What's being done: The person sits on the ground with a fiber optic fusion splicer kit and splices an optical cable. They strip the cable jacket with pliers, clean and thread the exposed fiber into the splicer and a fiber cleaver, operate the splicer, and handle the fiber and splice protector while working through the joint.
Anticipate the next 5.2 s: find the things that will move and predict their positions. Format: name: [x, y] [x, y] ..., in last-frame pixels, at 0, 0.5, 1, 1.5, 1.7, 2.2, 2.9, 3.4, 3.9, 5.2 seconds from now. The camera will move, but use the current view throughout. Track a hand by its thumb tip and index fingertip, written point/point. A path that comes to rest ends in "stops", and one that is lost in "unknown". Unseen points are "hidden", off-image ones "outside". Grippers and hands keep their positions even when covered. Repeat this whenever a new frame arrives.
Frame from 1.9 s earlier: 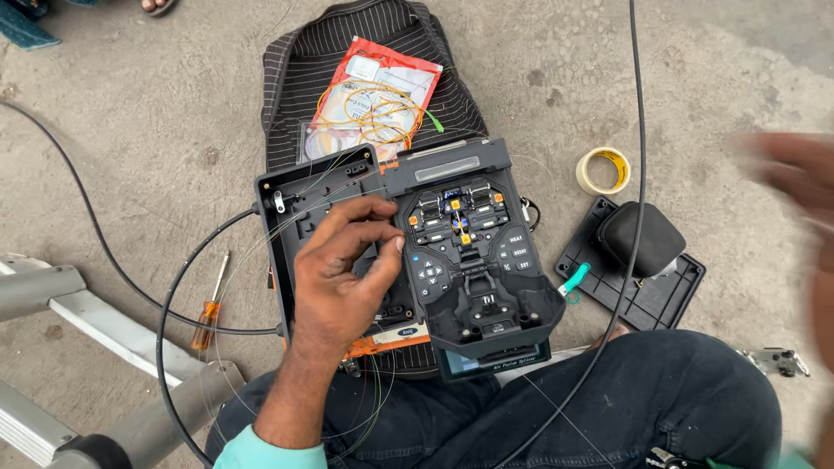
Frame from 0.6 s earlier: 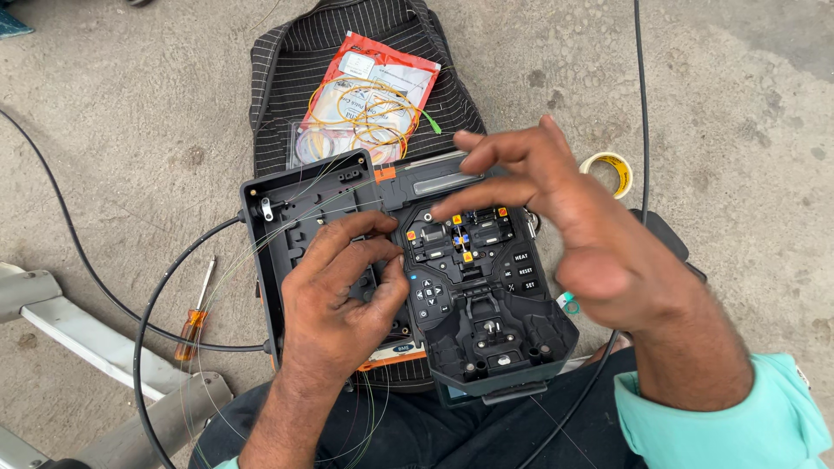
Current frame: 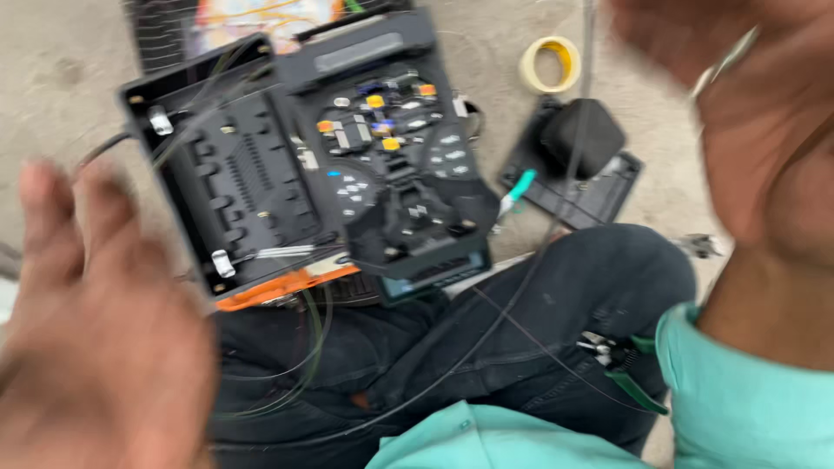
green-handled fiber stripper: [618, 365] [618, 365] [618, 365] [618, 365] [618, 365] [618, 365] [618, 365] [611, 360] [694, 449] outside
thin pink optical fiber: [534, 341] [534, 341] [534, 341] [534, 341] [549, 351] [568, 374] [540, 358] stops
left hand: [28, 304]/[56, 232] [382, 414]/[384, 392] [446, 419]/[441, 394] [489, 428]/[490, 402] [525, 444]/[527, 418] outside outside [586, 418]/[587, 417] [645, 463]/[636, 463] [658, 467]/outside
right hand: [741, 118]/[655, 28] [556, 136]/[556, 119] [473, 151]/[490, 136] [562, 148]/[560, 157] [691, 240]/[676, 249] outside outside/[703, 468] [602, 370]/[632, 315] [638, 447]/[621, 411] [633, 444]/[644, 435]

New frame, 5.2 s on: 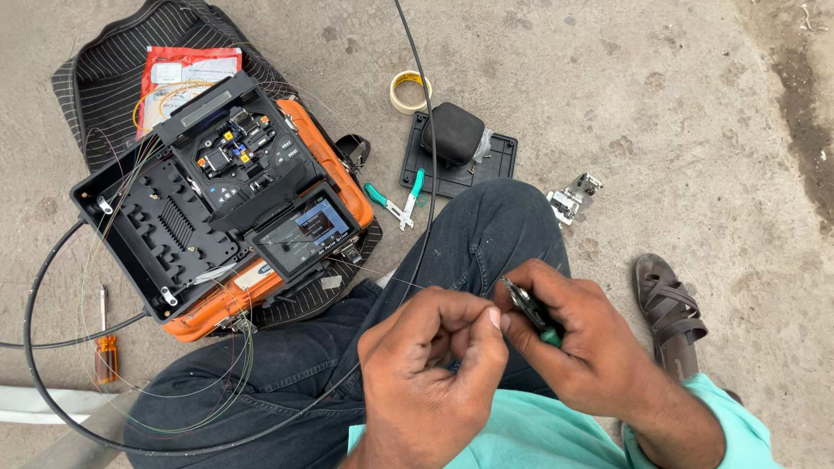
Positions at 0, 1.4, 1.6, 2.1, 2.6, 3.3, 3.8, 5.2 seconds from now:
green-handled fiber stripper: [532, 310] [551, 247] [493, 249] [554, 248] stops
silver fiber cleaver: [573, 199] [573, 199] [573, 199] [567, 199] [604, 225] [517, 286] [520, 294] [513, 296]
thin pink optical fiber: [417, 285] [476, 304] [459, 298] [481, 300] [490, 302] [392, 272] [398, 273] [376, 263]
left hand: [493, 317]/[486, 319] [472, 321]/[467, 319] [451, 323]/[446, 317] [450, 317]/[443, 306] [493, 320]/[487, 305] [488, 350]/[485, 332] [490, 350]/[493, 334] [479, 336]/[494, 301]
right hand: [500, 322]/[505, 311] [505, 249]/[532, 227] [493, 263]/[506, 228] [531, 205]/[572, 185] [587, 272]/[608, 195] [529, 326]/[515, 244] [521, 350]/[517, 250] [527, 365]/[519, 253]

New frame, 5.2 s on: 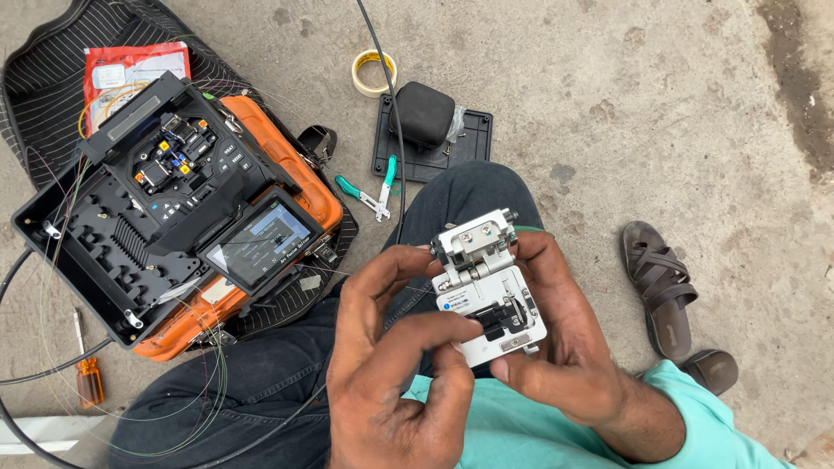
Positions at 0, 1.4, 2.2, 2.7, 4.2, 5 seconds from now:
green-handled fiber stripper: [525, 229] [525, 229] [525, 229] [525, 229] [525, 229] [510, 279]
silver fiber cleaver: [486, 292] [502, 302] [516, 276] [518, 269] [504, 329] [501, 364]
thin pink optical fiber: [336, 272] [343, 273] [404, 285] [405, 283] [416, 287] [411, 290]
left hand: [449, 342]/[460, 306] [496, 308]/[466, 226] [465, 342]/[458, 324] [448, 337]/[439, 327] [408, 337]/[403, 333] [432, 330]/[421, 328]
right hand: [505, 364]/[492, 245] [479, 353]/[491, 229] [529, 330]/[495, 235] [512, 344]/[487, 235] [508, 368]/[504, 302] [500, 309]/[479, 274]

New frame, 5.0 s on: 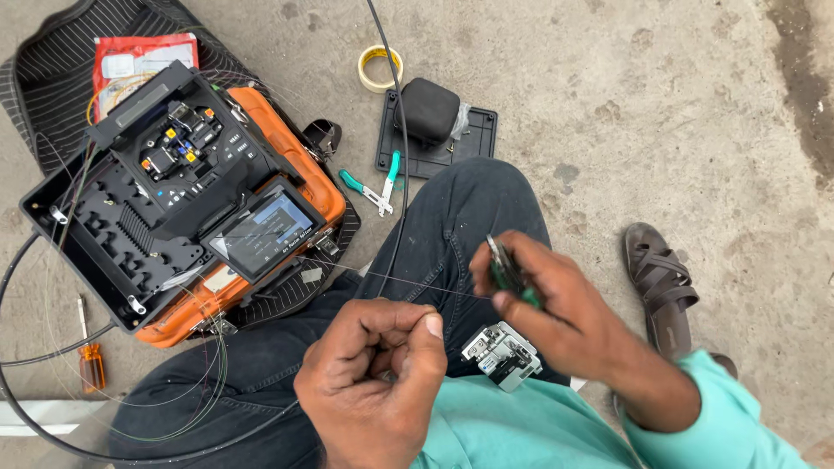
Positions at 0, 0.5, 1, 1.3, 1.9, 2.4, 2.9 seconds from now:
green-handled fiber stripper: [509, 275] [499, 298] [500, 306] [516, 296] [596, 278] [562, 218] [498, 227]
thin pink optical fiber: [410, 283] [404, 281] [404, 279] [416, 282] [427, 284] [455, 292] [449, 292]
left hand: [430, 322]/[420, 320] [447, 320]/[435, 322] [451, 325]/[439, 325] [460, 341]/[444, 350] [465, 347]/[452, 352] [445, 348]/[436, 348] [443, 344]/[434, 344]
right hand: [499, 304]/[479, 269] [471, 316]/[463, 297] [468, 315]/[473, 303] [485, 297]/[492, 287] [499, 328]/[552, 288] [503, 219]/[528, 200] [548, 387]/[515, 327]

